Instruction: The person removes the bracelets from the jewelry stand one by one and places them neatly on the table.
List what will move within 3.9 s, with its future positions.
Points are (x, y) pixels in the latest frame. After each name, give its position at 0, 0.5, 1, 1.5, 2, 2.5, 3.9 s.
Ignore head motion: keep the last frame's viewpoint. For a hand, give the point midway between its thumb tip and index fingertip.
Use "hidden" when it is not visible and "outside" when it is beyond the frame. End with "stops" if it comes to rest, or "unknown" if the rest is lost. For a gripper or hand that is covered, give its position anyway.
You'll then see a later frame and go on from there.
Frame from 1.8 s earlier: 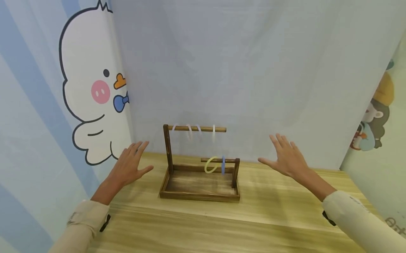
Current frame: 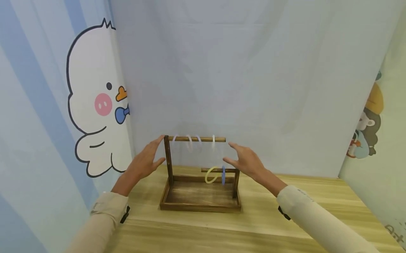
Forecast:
white bangle bracelet: (213, 144) (213, 144) (213, 144) (213, 144) (215, 143) (213, 144) (229, 144)
right hand: (222, 150) (216, 148) (213, 148) (209, 148) (209, 147) (214, 145) (229, 144)

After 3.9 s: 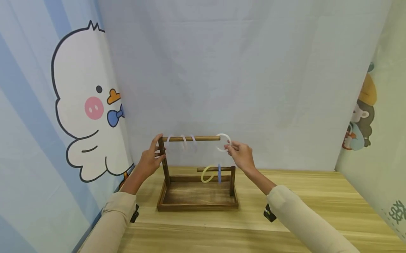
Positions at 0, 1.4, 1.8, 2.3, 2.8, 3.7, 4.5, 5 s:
white bangle bracelet: (223, 143) (213, 154) (203, 159) (191, 166) (184, 174) (178, 191) (170, 205) (168, 212)
right hand: (223, 143) (215, 152) (207, 156) (195, 162) (188, 169) (182, 183) (174, 196) (172, 203)

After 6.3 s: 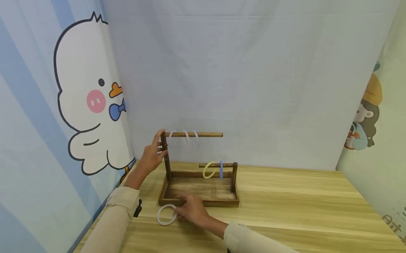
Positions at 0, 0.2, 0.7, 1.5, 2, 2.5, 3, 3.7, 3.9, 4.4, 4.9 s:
right hand: (174, 198) (175, 198) (175, 198) (174, 198) (174, 195) (175, 192) (177, 185) (182, 170) (183, 167) (187, 161) (191, 158)

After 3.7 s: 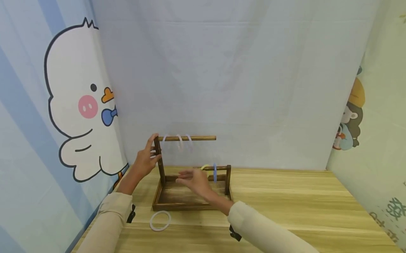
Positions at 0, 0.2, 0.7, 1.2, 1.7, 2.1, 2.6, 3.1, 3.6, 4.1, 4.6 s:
right hand: (176, 174) (177, 171) (181, 165) (185, 161) (188, 156) (189, 154) (189, 150) (187, 147) (189, 145) stops

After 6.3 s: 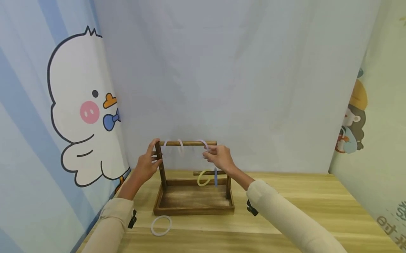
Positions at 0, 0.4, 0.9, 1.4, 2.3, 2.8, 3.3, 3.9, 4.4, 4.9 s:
lavender bangle bracelet: (202, 148) (206, 148) (209, 148) (211, 148) (219, 150) (220, 156) (217, 158) (211, 160) (203, 166) (197, 173)
right hand: (201, 149) (205, 149) (209, 149) (211, 149) (219, 150) (222, 155) (219, 156) (214, 158) (207, 163) (200, 170)

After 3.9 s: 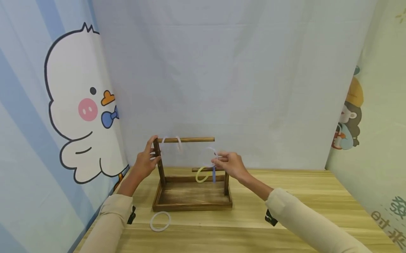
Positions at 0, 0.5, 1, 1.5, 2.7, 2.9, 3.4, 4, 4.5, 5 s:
lavender bangle bracelet: (209, 157) (201, 163) (195, 170) (189, 180) (183, 202) (183, 205) (182, 214) (182, 217) stops
right hand: (212, 155) (205, 160) (198, 167) (193, 175) (187, 194) (187, 198) (186, 206) (187, 208) stops

